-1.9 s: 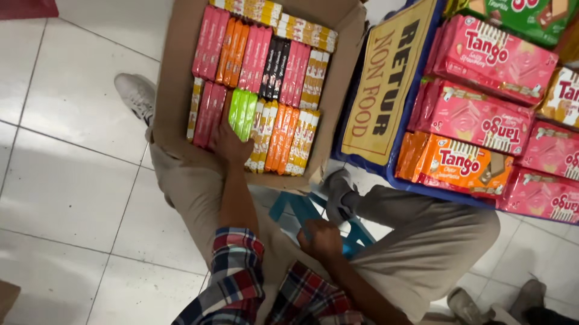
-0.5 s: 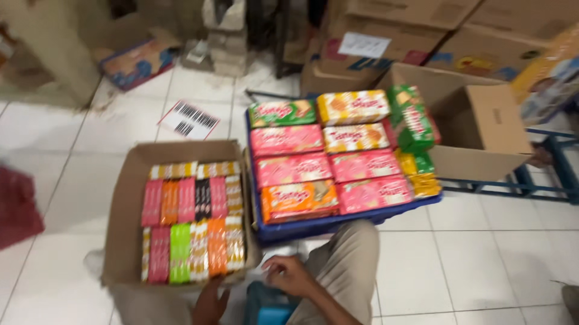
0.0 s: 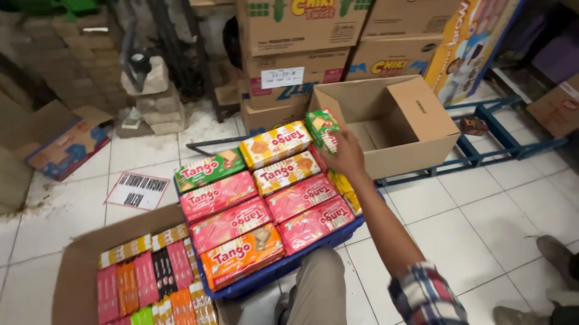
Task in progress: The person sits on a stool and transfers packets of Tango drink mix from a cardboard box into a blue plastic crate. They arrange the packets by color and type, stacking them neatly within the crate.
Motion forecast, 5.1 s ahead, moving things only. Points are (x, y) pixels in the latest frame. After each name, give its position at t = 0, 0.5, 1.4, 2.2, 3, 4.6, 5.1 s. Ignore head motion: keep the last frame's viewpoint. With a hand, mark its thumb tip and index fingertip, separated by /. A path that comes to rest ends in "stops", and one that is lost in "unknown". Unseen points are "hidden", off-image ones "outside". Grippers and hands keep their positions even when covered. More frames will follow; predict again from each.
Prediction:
dark green Tango packet bundle: (326, 134) (317, 132) (150, 323) outside outside stops
yellow and white Tango packet bundle: (276, 144) (276, 144) (276, 144) (276, 144) (276, 144) (256, 146) (216, 201)
right hand: (322, 152)/(328, 134) (311, 147)/(324, 115) outside/(191, 292) outside outside (262, 161)/(239, 130) (211, 212)/(206, 163)

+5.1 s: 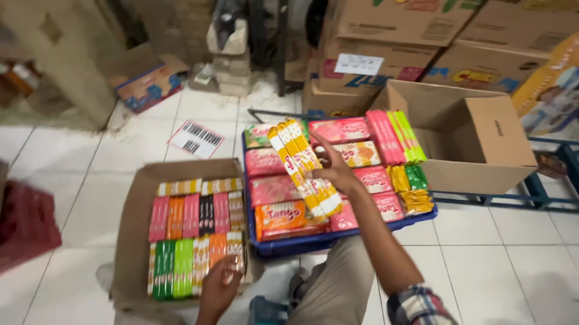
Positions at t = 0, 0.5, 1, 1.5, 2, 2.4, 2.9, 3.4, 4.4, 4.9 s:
yellow and white Tango packet bundle: (303, 168) (192, 244) (139, 240) (142, 248) (148, 261) (137, 260) stops
orange Tango packet bundle: (285, 218) (285, 218) (285, 218) (285, 218) (285, 218) (285, 218) (285, 218) (279, 214) (193, 249) (198, 207)
left hand: (239, 272)/(236, 256) (201, 268)/(162, 248) (151, 257)/(123, 242) (158, 266)/(143, 250) (168, 288)/(158, 276) (205, 293)/(190, 280) (243, 314)/(242, 297) (242, 310)/(239, 295) (232, 273)/(188, 251) (216, 219)/(191, 215)
right hand: (306, 175)/(309, 132) (199, 243)/(206, 220) outside outside outside (225, 318)/(229, 320) (265, 238)/(271, 223) (281, 234)/(284, 198) (205, 264)/(214, 225) (237, 310)/(239, 295)

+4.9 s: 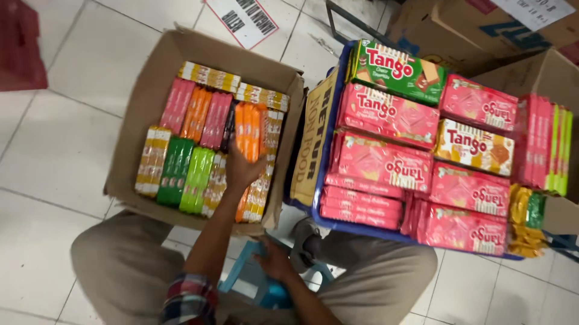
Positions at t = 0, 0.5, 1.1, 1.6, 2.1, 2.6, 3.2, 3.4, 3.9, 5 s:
orange Tango packet bundle: (249, 132) (275, 125) stops
pink Tango packet bundle: (382, 163) (382, 163) (382, 163) (382, 163) (364, 150) (373, 164) (282, 178) (241, 167) (253, 104) (254, 123)
left hand: (265, 155)/(233, 135) (281, 144)/(262, 127) (257, 193)/(263, 173) (272, 233)/(272, 217) (268, 281)/(266, 257) (286, 301)/(286, 267) (311, 226)/(251, 173) (253, 192)/(215, 155) (265, 115)/(247, 102) (253, 228)/(261, 207)
right hand: (254, 254)/(257, 237) (251, 249)/(259, 239) (253, 253)/(256, 233) (303, 250)/(297, 243) (363, 175)/(370, 126) (371, 187)/(376, 130) (323, 192)/(306, 152) (276, 207)/(275, 185) (259, 225)/(267, 201) (265, 235)/(262, 212)

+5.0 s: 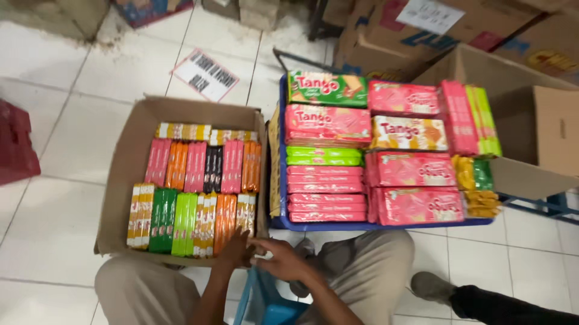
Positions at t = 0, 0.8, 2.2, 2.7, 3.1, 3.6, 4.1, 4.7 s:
pink Tango packet bundle: (327, 124) (324, 127) (195, 172) (214, 155) (217, 160) (210, 169) stops
left hand: (250, 264)/(254, 242) (246, 290)/(242, 277) (207, 186)/(174, 168) (223, 162)/(204, 150) (229, 179)/(217, 165) (251, 224)/(255, 218) (289, 211)/(284, 190) (289, 215)/(283, 192)
right hand: (252, 260)/(247, 240) (311, 153)/(312, 103) (253, 225)/(256, 200) (250, 218)/(258, 203) (252, 213)/(260, 198) (254, 222)/(255, 204) (309, 134)/(311, 111) (320, 115)/(305, 67)

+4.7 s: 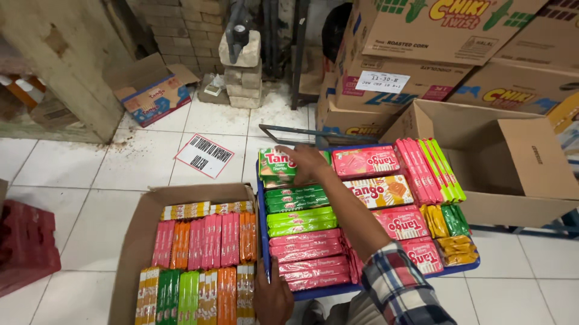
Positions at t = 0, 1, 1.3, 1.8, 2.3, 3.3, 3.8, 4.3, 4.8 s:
dark green Tango packet bundle: (289, 162) (295, 214) (296, 211) (291, 216) (295, 231) (192, 283) (174, 257) (200, 231) (194, 242)
left hand: (283, 279)/(274, 257) (287, 281)/(267, 261) (286, 283)/(269, 261) (286, 283)/(270, 262) (287, 282)/(270, 260) (218, 282)/(177, 279) (190, 253)/(163, 248) (210, 239)/(191, 230) (234, 285)/(221, 271)
right hand: (295, 184)/(277, 148) (301, 236)/(287, 192) (299, 238)/(281, 196) (285, 239)/(279, 193) (290, 240)/(294, 213) outside/(222, 266) (248, 294)/(249, 264) (248, 285)/(253, 262) (244, 293)/(250, 266)

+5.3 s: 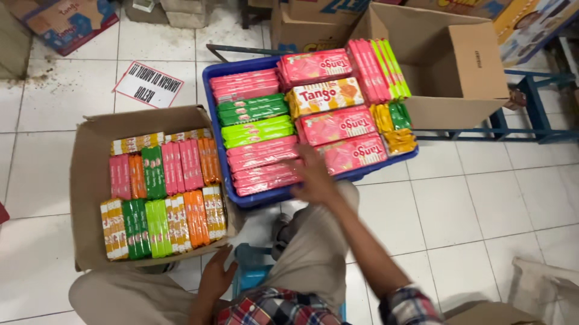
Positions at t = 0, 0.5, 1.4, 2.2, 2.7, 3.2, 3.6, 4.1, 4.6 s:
pink Tango packet bundle: (353, 153) (352, 155) (338, 157) (259, 167) (228, 173) (180, 226) (201, 222) (191, 225) (189, 230)
pink Tango packet bundle: (337, 125) (337, 125) (337, 125) (337, 125) (337, 125) (337, 125) (337, 125) (337, 125) (326, 136)
left hand: (237, 262)/(233, 245) (240, 266)/(235, 248) (232, 267)/(227, 252) (228, 267)/(225, 252) (224, 261)/(216, 246) (184, 224)/(161, 228) (199, 216)/(184, 228) (208, 222)/(195, 223) (232, 250)/(228, 235)
right hand: (293, 186)/(282, 160) (330, 172)/(304, 155) (317, 182)/(300, 167) (254, 192)/(228, 153) (242, 204)/(226, 148) (212, 254)/(200, 211) (269, 252)/(265, 227) (302, 169)/(305, 148) (323, 157)/(318, 120)

